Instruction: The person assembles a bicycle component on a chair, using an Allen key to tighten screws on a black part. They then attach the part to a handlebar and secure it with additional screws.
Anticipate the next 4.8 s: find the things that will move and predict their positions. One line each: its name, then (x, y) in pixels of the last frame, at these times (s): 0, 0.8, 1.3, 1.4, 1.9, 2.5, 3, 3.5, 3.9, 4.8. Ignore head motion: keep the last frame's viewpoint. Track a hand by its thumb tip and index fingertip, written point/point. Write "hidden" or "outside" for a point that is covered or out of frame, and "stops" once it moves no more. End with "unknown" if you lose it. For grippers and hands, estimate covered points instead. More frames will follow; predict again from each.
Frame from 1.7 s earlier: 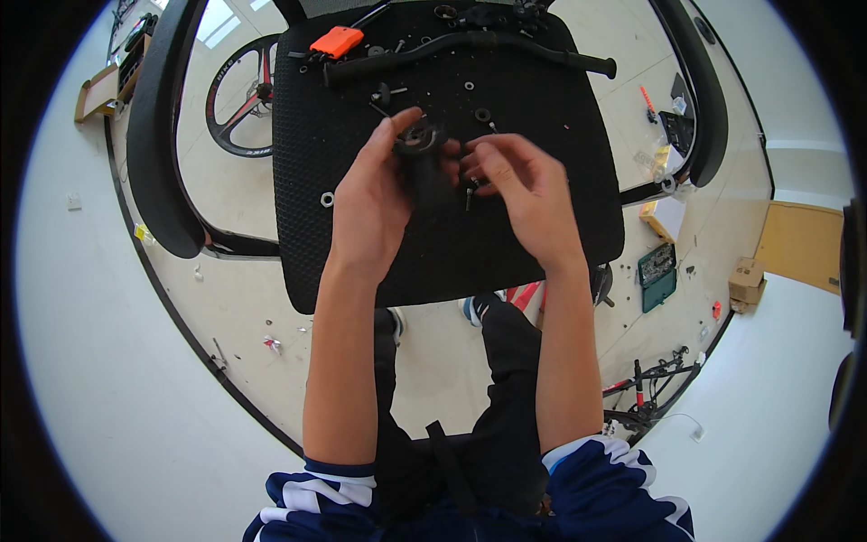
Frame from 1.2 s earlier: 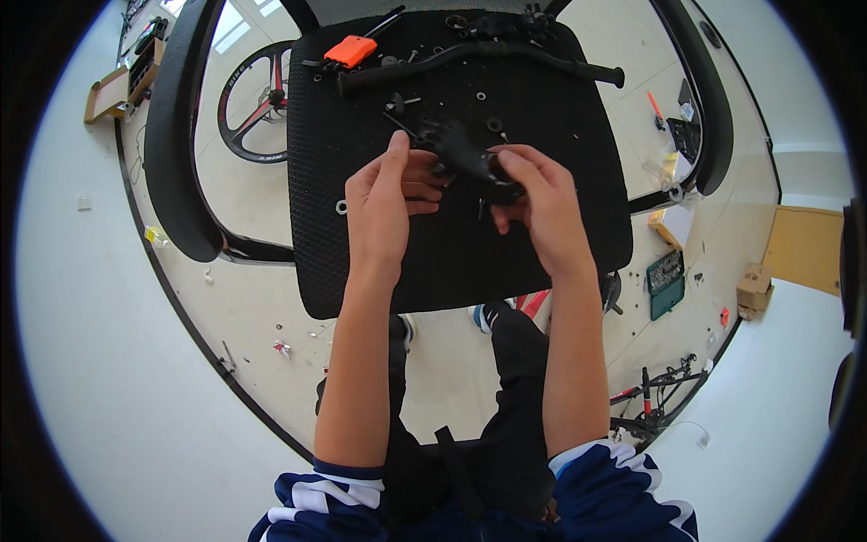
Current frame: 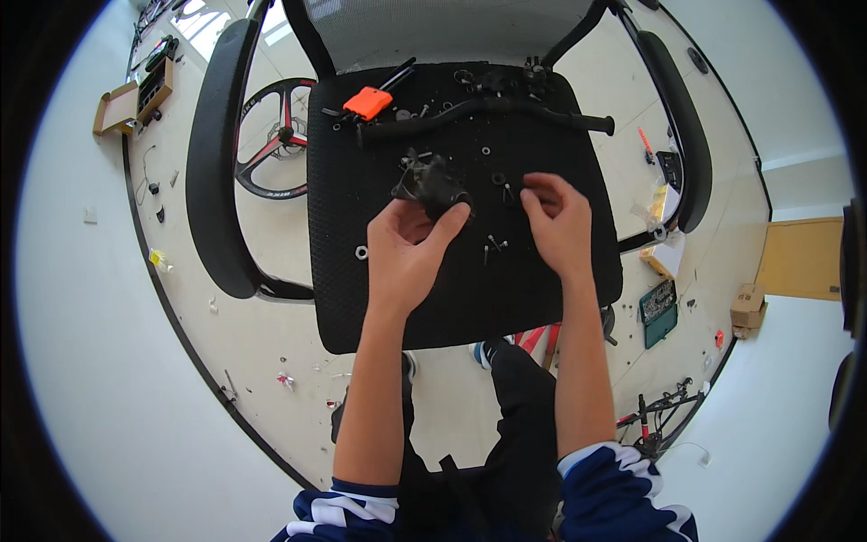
black bicycle stem: (435, 188) (411, 188) (484, 241) (484, 240) (498, 250) (515, 275) (525, 278) (496, 278) hidden hidden
black handlebar: (485, 104) (461, 66) (472, 214) (473, 217) (493, 226) (509, 271) (509, 271) (496, 269) (510, 258) (482, 267)
black stem faceplate: hidden hidden (442, 188) (442, 188) (442, 188) (442, 188) (445, 175) (497, 265) (511, 258) (485, 267)
left hand: (456, 208)/(446, 201) (445, 195)/(441, 177) (499, 252)/(495, 225) (506, 246)/(500, 219) (519, 256)/(513, 242) (554, 270)/(524, 265) (566, 283)/(527, 280) (544, 281)/(526, 260) (544, 280)/(536, 253) (523, 281)/(516, 261)
right hand: (523, 188)/(525, 174) (572, 104)/(582, 90) (528, 232)/(529, 218) (525, 243)/(527, 230) (521, 251)/(526, 231) (580, 260)/(551, 223) (460, 173)/(470, 158) (518, 272)/(533, 261) (529, 285)/(526, 239) (497, 294)/(500, 262)

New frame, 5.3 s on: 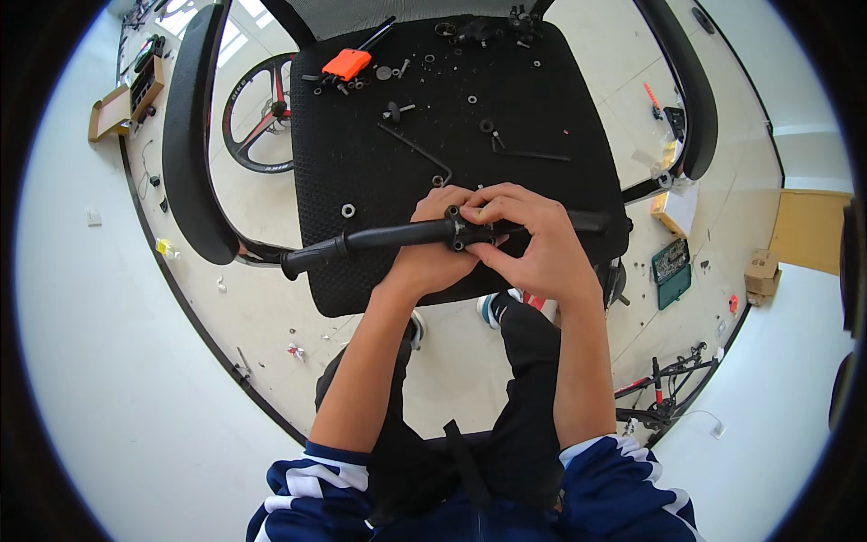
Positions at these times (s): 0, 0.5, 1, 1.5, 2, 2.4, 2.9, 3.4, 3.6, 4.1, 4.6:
black handlebar: (457, 230) (458, 233) (467, 231) (469, 240) (470, 244) (473, 245) (470, 243) (468, 238) stops
black stem faceplate: (459, 229) (459, 232) (468, 224) (468, 233) (473, 242) (475, 241) (472, 238) (471, 233) stops
small stem screw: (497, 137) (497, 137) (497, 137) (497, 137) (497, 137) (494, 146) (484, 222) (482, 220) (484, 222) (480, 224) hidden
left hand: (496, 239)/(485, 215) (458, 254)/(445, 224) (478, 232)/(467, 217) (467, 245)/(459, 223) (468, 250)/(460, 229) (470, 251)/(462, 230) (469, 246)/(460, 226) stops
right hand: (477, 252)/(472, 223) (478, 255)/(470, 227) (486, 259)/(492, 220) (482, 266)/(491, 231) (504, 187)/(504, 167) (502, 142)/(499, 129) (500, 225)/(496, 217) (498, 232)/(499, 224) (499, 230)/(502, 221) (500, 226)/(502, 220) (485, 214)/(502, 223)

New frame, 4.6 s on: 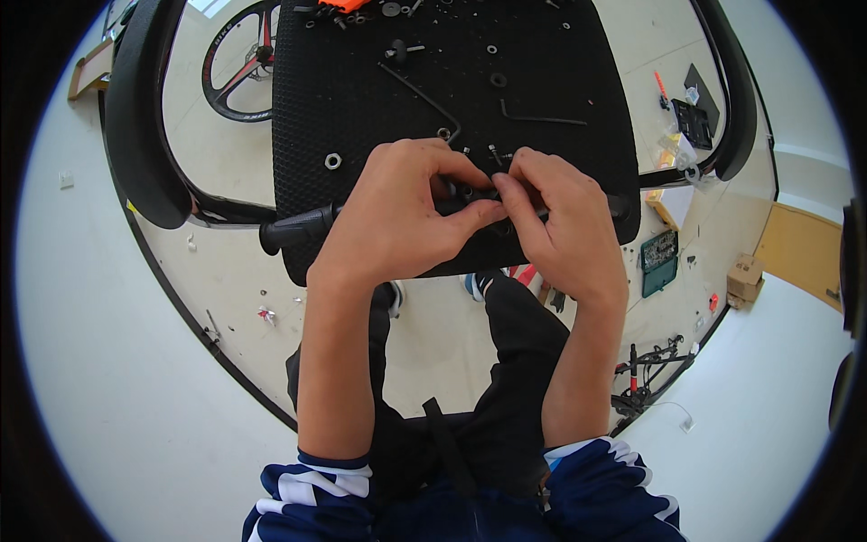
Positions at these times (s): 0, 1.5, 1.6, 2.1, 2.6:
right hand: (502, 180)/(519, 192) (531, 202)/(527, 182) (523, 201)/(529, 185) (521, 201)/(519, 185) (511, 203)/(524, 188)

